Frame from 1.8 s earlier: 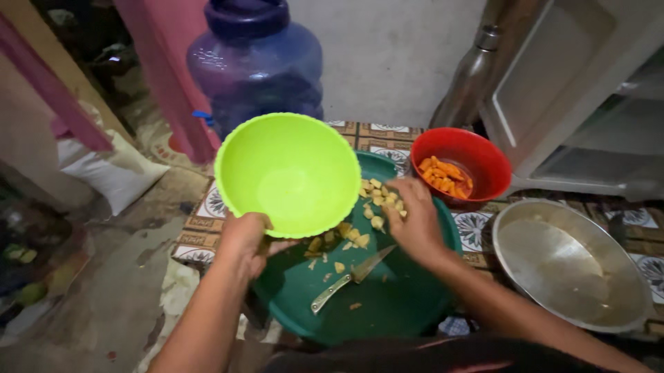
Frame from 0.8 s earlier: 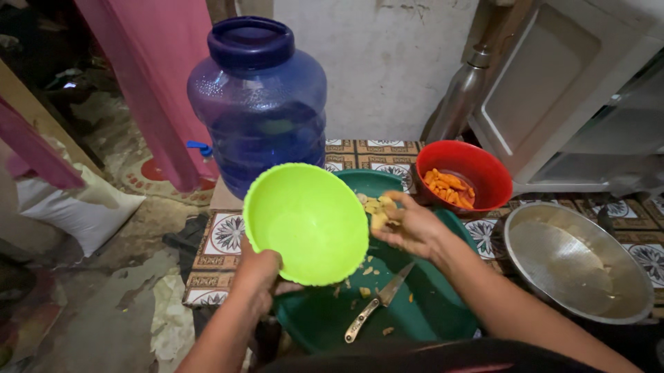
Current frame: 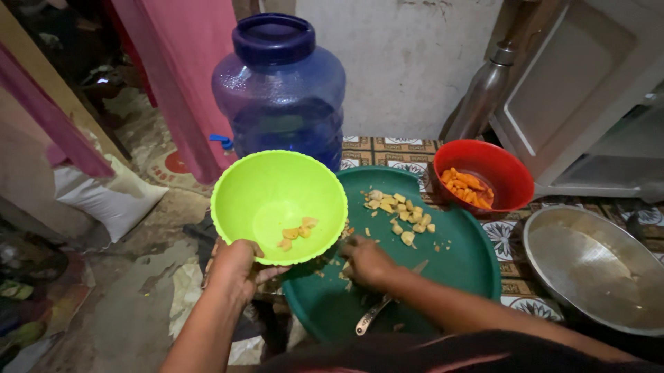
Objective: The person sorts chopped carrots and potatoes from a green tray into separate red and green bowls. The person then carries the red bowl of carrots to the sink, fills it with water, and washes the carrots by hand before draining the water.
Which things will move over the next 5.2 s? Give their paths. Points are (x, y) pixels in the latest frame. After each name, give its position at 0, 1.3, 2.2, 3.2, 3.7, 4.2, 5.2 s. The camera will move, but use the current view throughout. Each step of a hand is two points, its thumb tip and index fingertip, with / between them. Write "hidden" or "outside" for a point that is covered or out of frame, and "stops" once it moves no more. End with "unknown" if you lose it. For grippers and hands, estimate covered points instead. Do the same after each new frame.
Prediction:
lime green plastic bowl: (279, 206) (328, 239) (342, 247) (343, 248) (343, 249) (335, 251) (334, 250)
chopped pale yellow potato pieces: (399, 213) (402, 215) (377, 218) (350, 268) (356, 262) (341, 265) (336, 263)
left hand: (259, 253)/(252, 224) (301, 273)/(298, 244) (320, 279)/(311, 248) (320, 281)/(312, 251) (321, 279)/(316, 249) (312, 286)/(308, 254) (310, 285)/(304, 256)
right hand: (347, 272)/(342, 255) (406, 203)/(399, 204) (365, 222)/(364, 212) (415, 218)/(414, 218) (353, 231)/(353, 230) (410, 231)/(399, 218) (402, 232)/(402, 232)

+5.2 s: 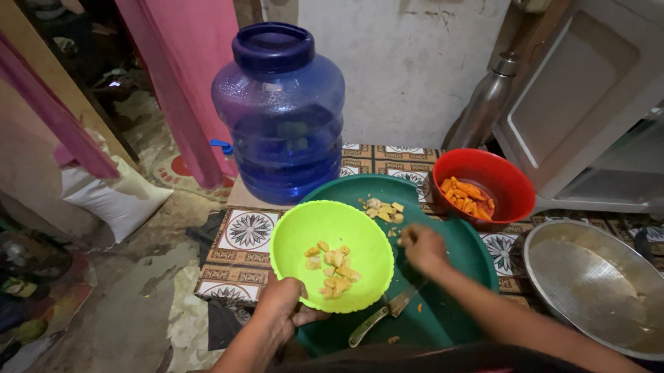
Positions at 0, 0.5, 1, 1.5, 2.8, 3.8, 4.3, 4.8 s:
lime green plastic bowl: (332, 256) (333, 257) (333, 256) (335, 255) (364, 170) (365, 173) (371, 230) (368, 231)
chopped pale yellow potato pieces: (334, 269) (332, 268) (332, 265) (335, 265) (363, 189) (372, 195) (371, 247) (367, 245)
left hand: (306, 291)/(302, 262) (306, 292)/(307, 264) (306, 289)/(298, 258) (310, 288)/(305, 256) (335, 202)/(334, 179) (342, 206)/(347, 183) (346, 245)/(331, 234) (405, 136)/(382, 56)
right hand: (402, 240)/(403, 240) (377, 212)/(375, 197) (378, 226)/(375, 213) (397, 213)/(395, 206) (414, 223)/(412, 220) (375, 169)/(375, 136) (390, 170)/(394, 130) (404, 157)/(430, 94)

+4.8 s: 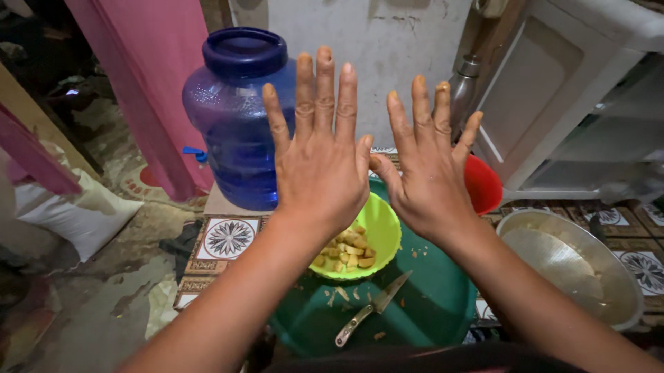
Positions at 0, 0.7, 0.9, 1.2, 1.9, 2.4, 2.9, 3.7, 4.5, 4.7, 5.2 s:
lime green plastic bowl: (363, 238) (363, 238) (363, 238) (333, 224) (354, 191) (374, 189) (350, 165) (346, 204) (353, 213) (349, 212) (345, 224)
red plastic bowl: (481, 185) (481, 185) (481, 185) (481, 185) (481, 185) (481, 185) (481, 185) (462, 181) (475, 170) (482, 182) (473, 235)
round metal pan: (571, 267) (571, 267) (571, 267) (571, 267) (564, 264) (581, 264) (422, 231) (390, 273) stops
small knife with pale patterned handle: (373, 307) (373, 307) (379, 294) (397, 276) (396, 324) stops
chopped pale yellow potato pieces: (347, 251) (347, 251) (347, 251) (346, 245) (345, 206) (358, 203) (342, 178) (343, 220) (349, 227) (349, 226) (342, 239)
orange carrot pieces: (438, 192) (438, 192) (438, 192) (438, 192) (438, 192) (438, 192) (439, 192) (440, 191) (444, 182) (448, 196) (450, 251)
left hand: (372, 138)/(345, 62) (308, 230)/(282, 193) (309, 251)/(289, 238) (317, 258)/(321, 246) (315, 239)/(321, 220) (331, 231)/(334, 210) (319, 210)/(321, 185) (322, 247)/(324, 228) (332, 261)/(330, 242) (328, 259)/(329, 241) (321, 254)/(326, 244)
right hand: (372, 158)/(393, 97) (348, 321)/(342, 312) (340, 337)/(336, 312) (378, 312)/(384, 293) (503, 230)/(497, 235) (535, 273)/(527, 271) (459, 273)/(454, 273) (463, 215)/(453, 230) (471, 203)/(466, 197) (489, 219)/(482, 212) (498, 288)/(487, 284)

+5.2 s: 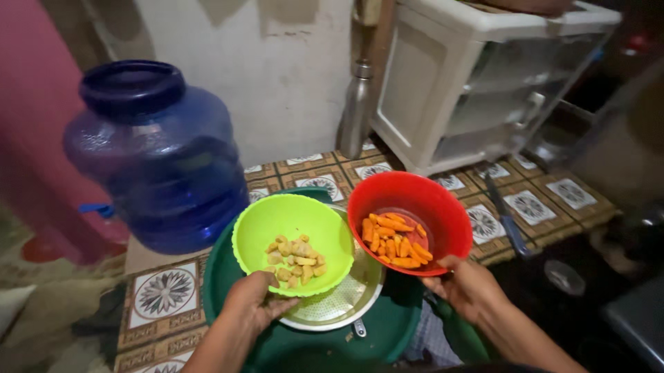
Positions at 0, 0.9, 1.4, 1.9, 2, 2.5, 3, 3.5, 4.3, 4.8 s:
lime green plastic bowl: (294, 245) (339, 251) hidden hidden hidden hidden hidden hidden hidden hidden
red plastic bowl: (410, 224) outside hidden hidden hidden hidden hidden hidden hidden hidden
chopped pale yellow potato pieces: (295, 260) (347, 272) hidden hidden hidden hidden hidden hidden hidden hidden
orange carrot pieces: (395, 239) outside hidden hidden hidden hidden hidden hidden hidden hidden
left hand: (278, 282)/(280, 270) (462, 289)/(483, 276) outside unknown
right hand: (442, 260)/(433, 259) outside unknown

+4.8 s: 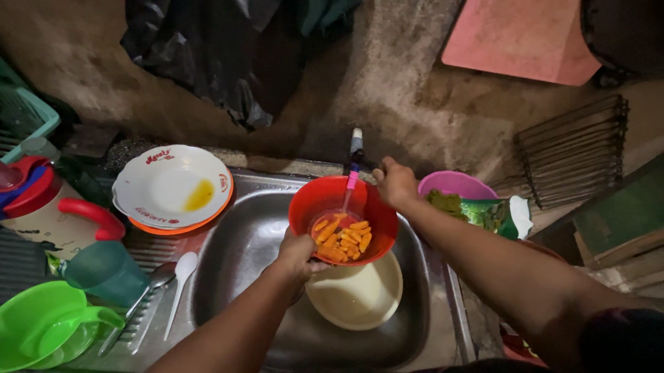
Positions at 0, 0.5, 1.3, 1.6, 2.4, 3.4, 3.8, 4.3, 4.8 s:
red plastic bowl: (342, 221) (349, 217) (350, 217) (348, 217) (349, 216) (353, 231) (366, 264) outside outside
orange carrot pieces: (341, 238) (345, 235) (345, 231) (345, 231) (347, 230) (346, 238) (348, 255) (384, 333) outside
black faucet handle: (370, 166) (376, 167) (373, 174) (370, 174) (368, 173) (401, 179) stops
left hand: (313, 243)/(311, 221) (320, 242)/(316, 216) (322, 241)/(314, 217) (321, 240)/(315, 219) (323, 238)/(314, 214) (316, 250)/(317, 223) (322, 277)/(319, 242) (351, 368)/(343, 314) outside
right hand: (374, 171)/(381, 170) (370, 175)/(376, 176) (371, 177)/(376, 179) (370, 178)/(375, 180) (370, 178)/(376, 179) (383, 195)/(394, 189) (410, 246)/(410, 226) (453, 333)/(453, 310) outside

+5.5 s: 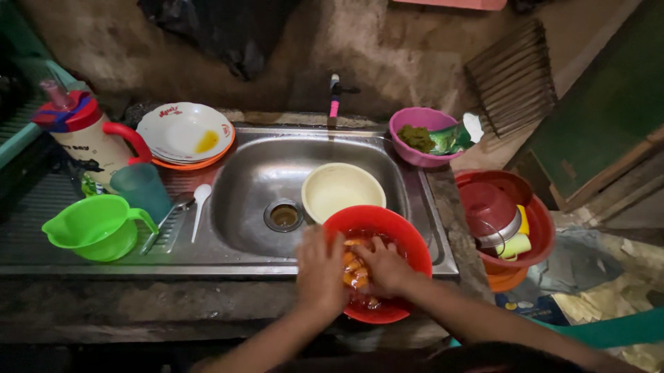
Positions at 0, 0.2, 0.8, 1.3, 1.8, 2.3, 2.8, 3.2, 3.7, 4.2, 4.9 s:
orange carrot pieces: (356, 269) (367, 269) (365, 258) (362, 270) (362, 264) (369, 263) (376, 262) (377, 257) (382, 265) (387, 261) (382, 273)
left hand: (348, 290)/(334, 231) (356, 299)/(356, 240) (369, 272)/(349, 240) (364, 280)/(347, 250) (354, 287)/(350, 247) (372, 289)/(355, 238) (379, 264)/(356, 241) (375, 274)/(368, 242) (376, 267)/(370, 235) (387, 277)/(375, 241) (377, 282)/(370, 247)
right hand: (364, 295)/(352, 246) (360, 276)/(361, 249) (363, 274)/(365, 236) (359, 283)/(362, 254) (365, 294)/(356, 244) (383, 291)/(362, 235) (371, 268)/(376, 245) (373, 276)/(374, 232) (383, 281)/(375, 236) (390, 294)/(380, 235) (387, 302)/(373, 244)

